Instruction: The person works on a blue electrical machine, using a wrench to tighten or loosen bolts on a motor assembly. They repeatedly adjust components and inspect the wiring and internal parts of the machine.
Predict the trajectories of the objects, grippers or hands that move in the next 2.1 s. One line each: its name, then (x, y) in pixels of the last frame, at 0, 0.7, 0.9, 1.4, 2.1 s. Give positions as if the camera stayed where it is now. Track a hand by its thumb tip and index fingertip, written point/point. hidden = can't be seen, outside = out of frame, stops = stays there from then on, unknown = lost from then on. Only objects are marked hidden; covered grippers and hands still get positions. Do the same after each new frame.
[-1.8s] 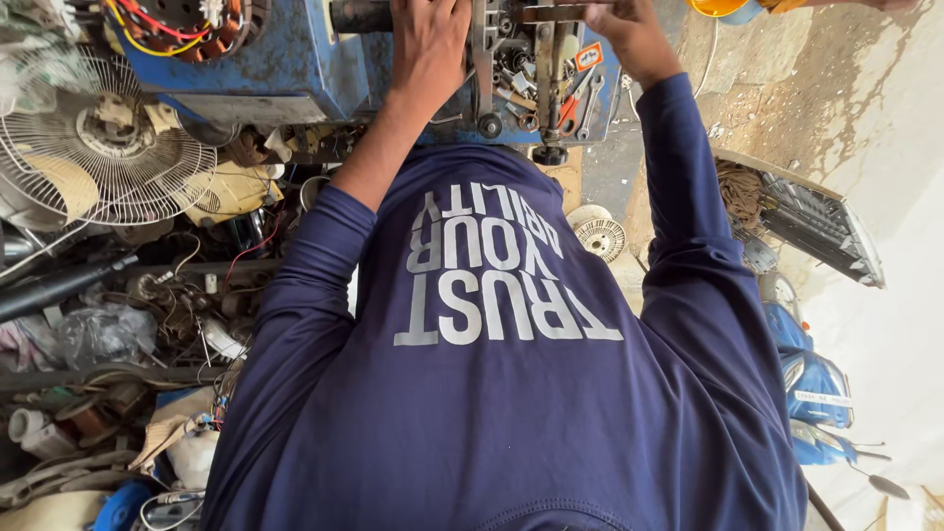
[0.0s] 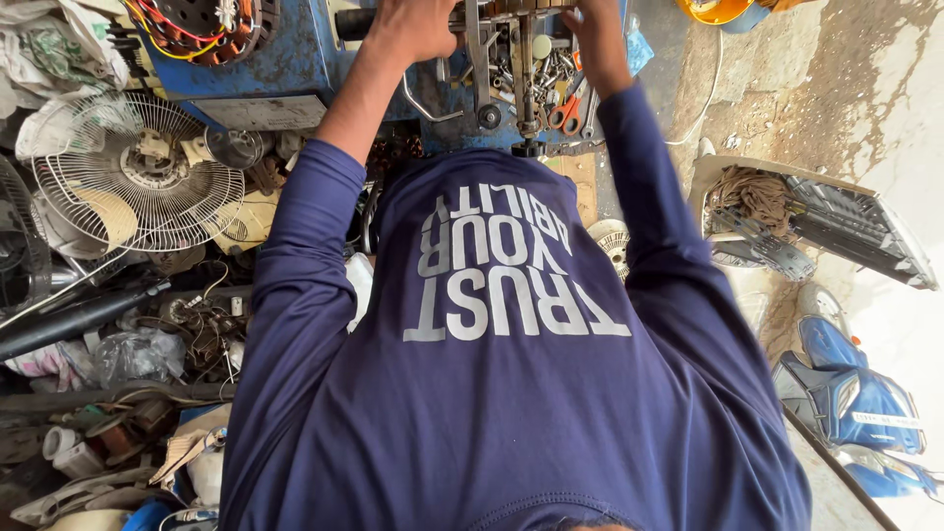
left hand: (443, 36)/(457, 5) (459, 42)/(444, 23) (454, 44)/(445, 34) (449, 38)/(446, 32) (454, 37)/(448, 23)
right hand: (569, 7)/outside (627, 120)/(586, 83) (581, 85)/(560, 66) (664, 57)/(633, 28) (578, 84)/(556, 67)

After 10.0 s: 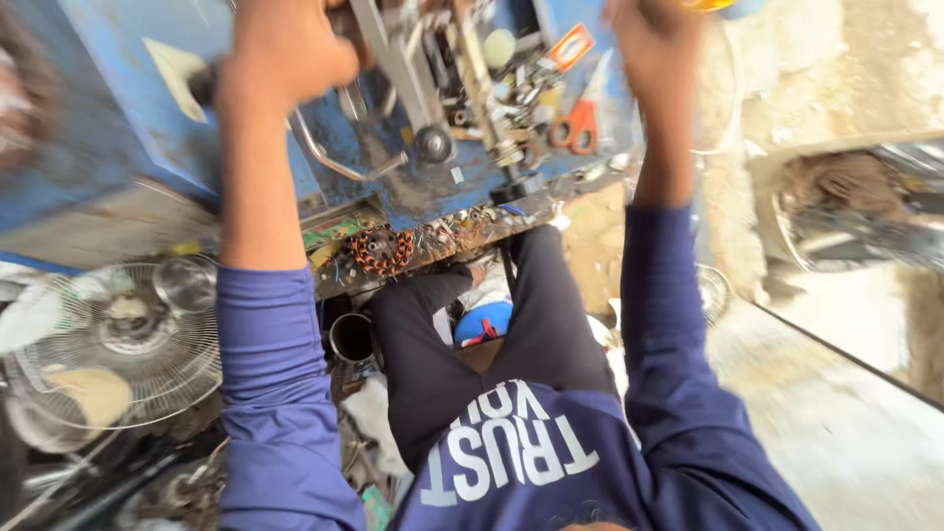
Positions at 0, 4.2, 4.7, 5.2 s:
small steel wrench: hidden hidden (365, 195) (319, 120)
bent metal winding arm: (327, 164) (327, 164) (327, 164) (383, 130)
right hand: (612, 42)/(616, 49) (422, 125)/(429, 93) (473, 199)/(466, 165) outside

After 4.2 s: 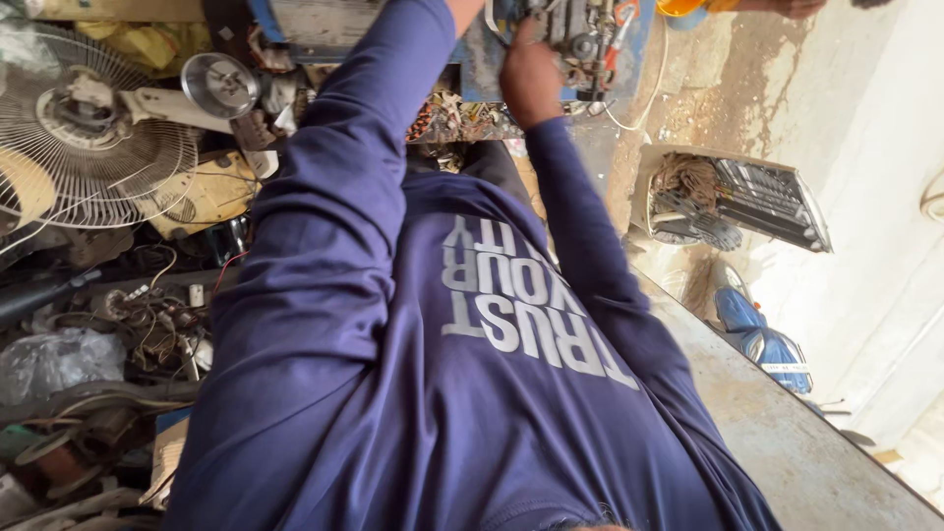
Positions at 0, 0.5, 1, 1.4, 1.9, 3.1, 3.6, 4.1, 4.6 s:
small steel wrench: hidden (574, 90) (514, 29) outside hidden (598, 99) (569, 112) stops
bent metal winding arm: hidden (477, 76) (516, 63) (552, 51) (544, 46) hidden (436, 106) (426, 93) (424, 84)
right hand: (515, 50)/(529, 28) (556, 117)/(558, 91) outside (503, 41)/(527, 14) (552, 56)/(568, 50) (597, 111)/(595, 104) (580, 119)/(580, 116) (582, 91)/(579, 87) (563, 91)/(560, 87)

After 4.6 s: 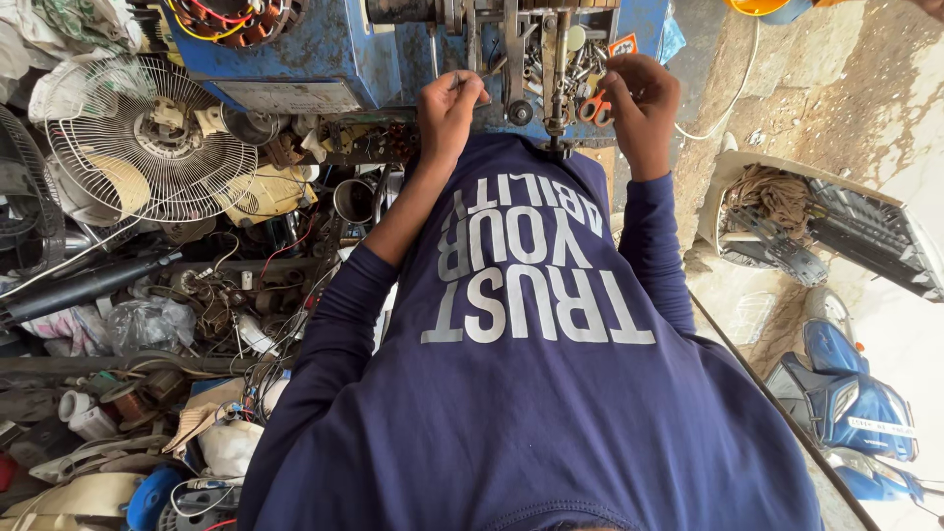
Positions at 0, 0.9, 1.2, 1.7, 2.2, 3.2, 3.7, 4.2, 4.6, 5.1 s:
bent metal winding arm: (435, 66) (433, 71) (435, 72) (439, 67) (440, 89) (441, 62) stops
left hand: (479, 81)/(487, 85) (501, 81)/(508, 88) (502, 86)/(505, 83) (467, 87)/(472, 84) (428, 26)/(443, 22) (512, 76)/(511, 80) (470, 65)/(477, 80) (462, 101)/(475, 74) (533, 33)/(514, 24) (504, 69)/(509, 71)
right hand: (607, 73)/(605, 67) (522, 82)/(525, 76) (542, 70)/(543, 68) (554, 62)/(560, 63) (550, 40)/(555, 40) (586, 60)/(590, 68) (578, 69)/(583, 73) (591, 69)/(592, 75) stops

